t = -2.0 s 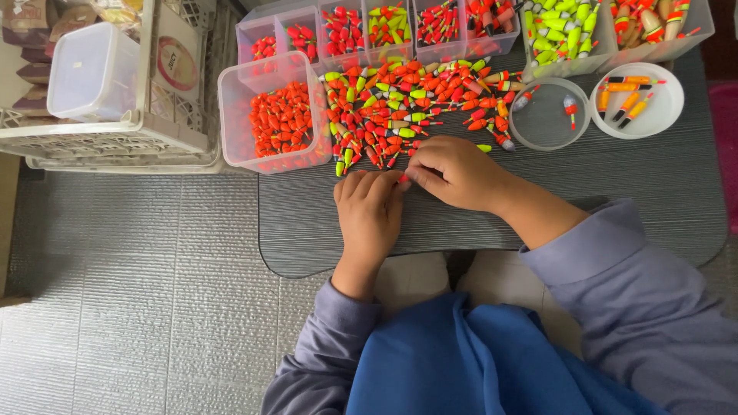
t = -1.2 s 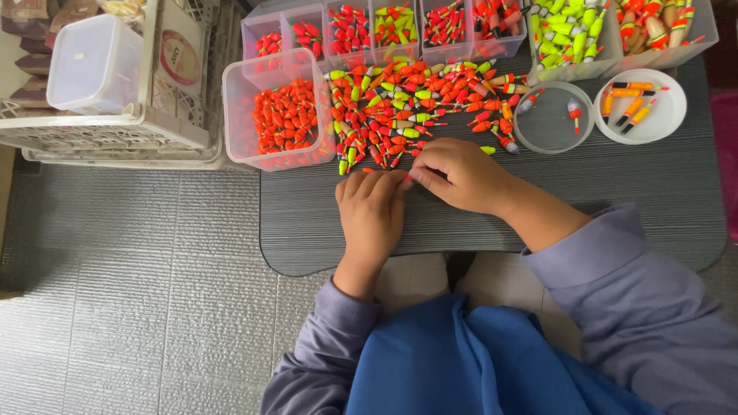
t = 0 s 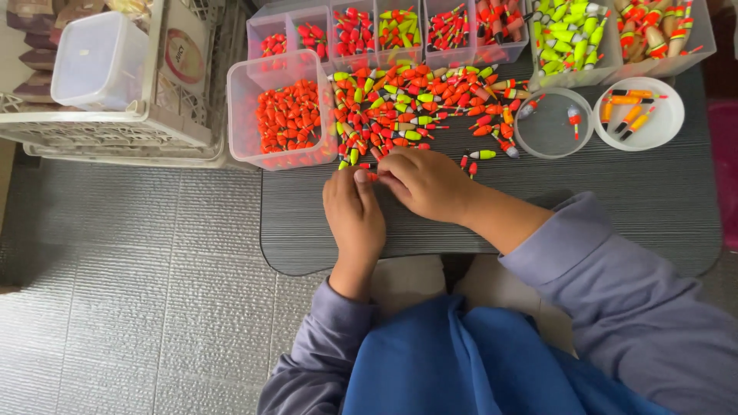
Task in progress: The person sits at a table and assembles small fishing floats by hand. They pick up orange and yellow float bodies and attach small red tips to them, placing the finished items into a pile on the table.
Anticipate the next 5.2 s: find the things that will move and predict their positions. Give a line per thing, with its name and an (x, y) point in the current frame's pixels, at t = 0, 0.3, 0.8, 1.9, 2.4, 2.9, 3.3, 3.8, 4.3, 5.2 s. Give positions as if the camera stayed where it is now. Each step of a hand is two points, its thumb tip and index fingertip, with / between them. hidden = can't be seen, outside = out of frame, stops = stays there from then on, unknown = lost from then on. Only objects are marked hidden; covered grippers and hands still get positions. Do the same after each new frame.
left hand: (359, 173)/(369, 178) (369, 177)/(377, 181) (378, 176)/(381, 179) (379, 175)/(386, 178) (380, 175)/(385, 174) (377, 173)/(384, 169) (391, 179)/(383, 171) (388, 178)/(380, 166) (388, 179)/(382, 167) (308, 135)/(279, 117)
right hand: (384, 178)/(380, 173) (385, 175)/(386, 178) (389, 168)/(389, 178) (391, 161)/(397, 175) (392, 163)/(395, 176) (393, 161)/(394, 174) (394, 160)/(396, 172) (394, 160)/(393, 172) (394, 159)/(396, 172) (398, 161)/(395, 154)

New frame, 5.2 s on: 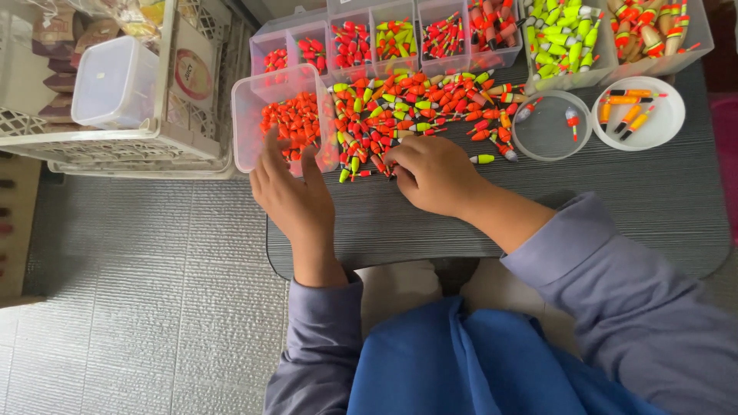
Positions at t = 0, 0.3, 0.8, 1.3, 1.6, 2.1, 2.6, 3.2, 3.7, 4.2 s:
left hand: (307, 146)/(278, 131) (378, 178)/(374, 169) (394, 186)/(393, 190) (394, 187)/(396, 184) stops

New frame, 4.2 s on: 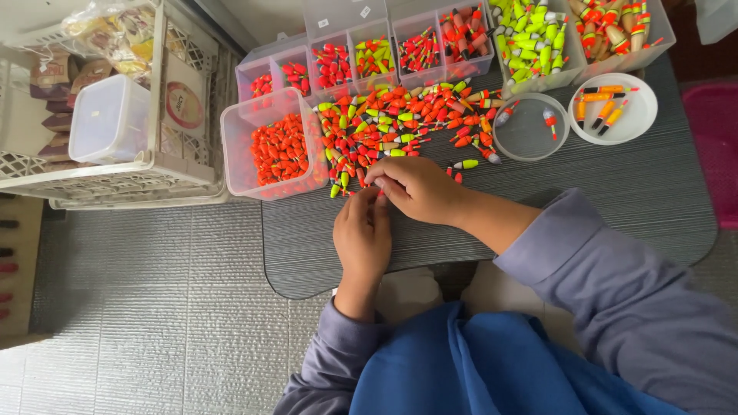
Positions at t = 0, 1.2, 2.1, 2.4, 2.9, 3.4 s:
small red float with dark stem: (381, 194) (380, 194) (377, 192) (425, 49) hidden hidden
right hand: (378, 180)/(368, 179) (379, 180)/(367, 181) (375, 182)/(365, 182) (433, 60)/(422, 39) (412, 167)/(415, 161) (380, 191)/(379, 186)

